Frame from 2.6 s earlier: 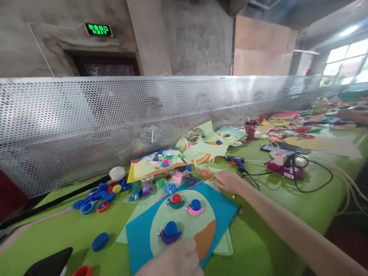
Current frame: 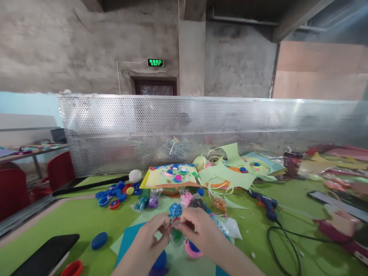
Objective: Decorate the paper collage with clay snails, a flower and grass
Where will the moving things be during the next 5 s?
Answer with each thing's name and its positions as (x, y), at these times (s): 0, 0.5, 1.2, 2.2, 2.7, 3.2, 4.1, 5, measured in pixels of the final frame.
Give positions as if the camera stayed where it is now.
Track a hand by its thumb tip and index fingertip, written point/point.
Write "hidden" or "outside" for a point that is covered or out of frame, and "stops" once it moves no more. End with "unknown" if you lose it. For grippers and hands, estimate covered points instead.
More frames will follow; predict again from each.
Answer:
clear bag of green clay: (177, 232) (176, 226) (175, 231) (176, 237) (175, 235) (191, 222) (206, 210) hidden
small piece of green clay: hidden hidden hidden hidden hidden (169, 222) (171, 226) (176, 245)
left hand: (176, 229)/(168, 237) (163, 222)/(157, 217) (164, 228)/(147, 188) (166, 230)/(145, 196) (166, 224)/(148, 193) (165, 217)/(148, 195) (171, 223)/(162, 203) (175, 239)/(172, 210)
right hand: (177, 225)/(187, 231) (172, 233)/(173, 228) (172, 237)/(172, 235) (166, 246)/(169, 245) (168, 235)/(174, 239) unknown

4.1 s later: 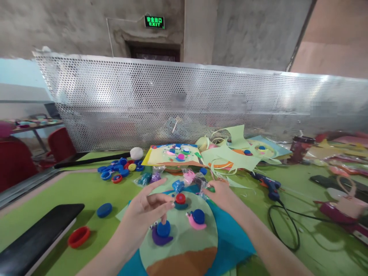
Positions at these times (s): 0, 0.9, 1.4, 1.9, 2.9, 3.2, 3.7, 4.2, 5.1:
small piece of green clay: (174, 202) (180, 219) (182, 210) hidden hidden hidden hidden hidden hidden
left hand: (175, 200)/(165, 180) (179, 214)/(175, 187) (179, 208)/(180, 189) (177, 228)/(176, 189) (188, 259)/(190, 200) (187, 256)/(190, 199) (199, 274)/(196, 207) (198, 265)/(193, 201) (202, 273)/(200, 207)
right hand: (204, 189)/(209, 194) (176, 226)/(183, 227) (176, 218)/(190, 227) (176, 228)/(184, 209) (176, 236)/(174, 210) (175, 238)/(174, 209) (175, 245)/(169, 223) (178, 244)/(170, 224) (173, 256)/(168, 224)

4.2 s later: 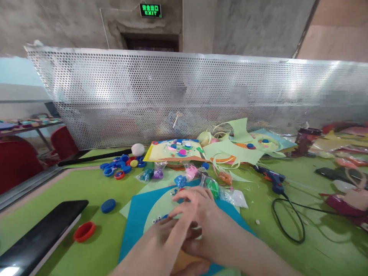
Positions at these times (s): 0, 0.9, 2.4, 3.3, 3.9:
left hand: (202, 261)/(195, 197) (206, 269)/(203, 204) (209, 267)/(204, 207) (205, 275)/(204, 207) (196, 260)/(198, 202)
right hand: (181, 238)/(173, 220) (176, 250)/(170, 219) (183, 253)/(169, 215) (180, 259)/(167, 220) (188, 242)/(176, 219)

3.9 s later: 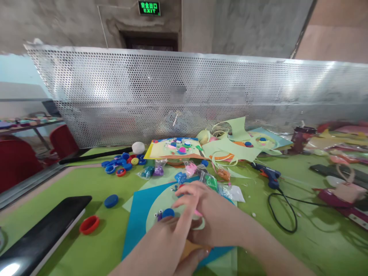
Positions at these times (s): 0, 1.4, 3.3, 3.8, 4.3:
small piece of green clay: hidden (190, 216) (191, 229) (192, 229) hidden
left hand: (196, 245)/(198, 195) (196, 210)/(176, 184) (170, 259)/(173, 268) (171, 256)/(173, 275) (182, 260)/(182, 265)
right hand: (188, 231)/(177, 210) (191, 223)/(183, 195) (191, 224)/(192, 226) (191, 223)/(191, 223) (192, 221)/(191, 221)

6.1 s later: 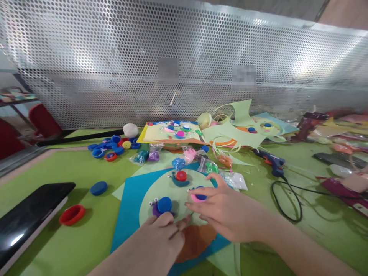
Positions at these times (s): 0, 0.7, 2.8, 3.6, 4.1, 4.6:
clear bag of green clay: (211, 166) (211, 166) (211, 166) (211, 165) (209, 167) (197, 190)
left hand: (178, 242)/(189, 238) (182, 247)/(188, 236) (154, 239)/(191, 214) (185, 255)/(195, 196) unknown
right hand: (205, 214)/(188, 210) (208, 216)/(186, 208) (219, 167)/(216, 162) (211, 173)/(208, 153) (209, 176)/(205, 155) (198, 206)/(188, 173)

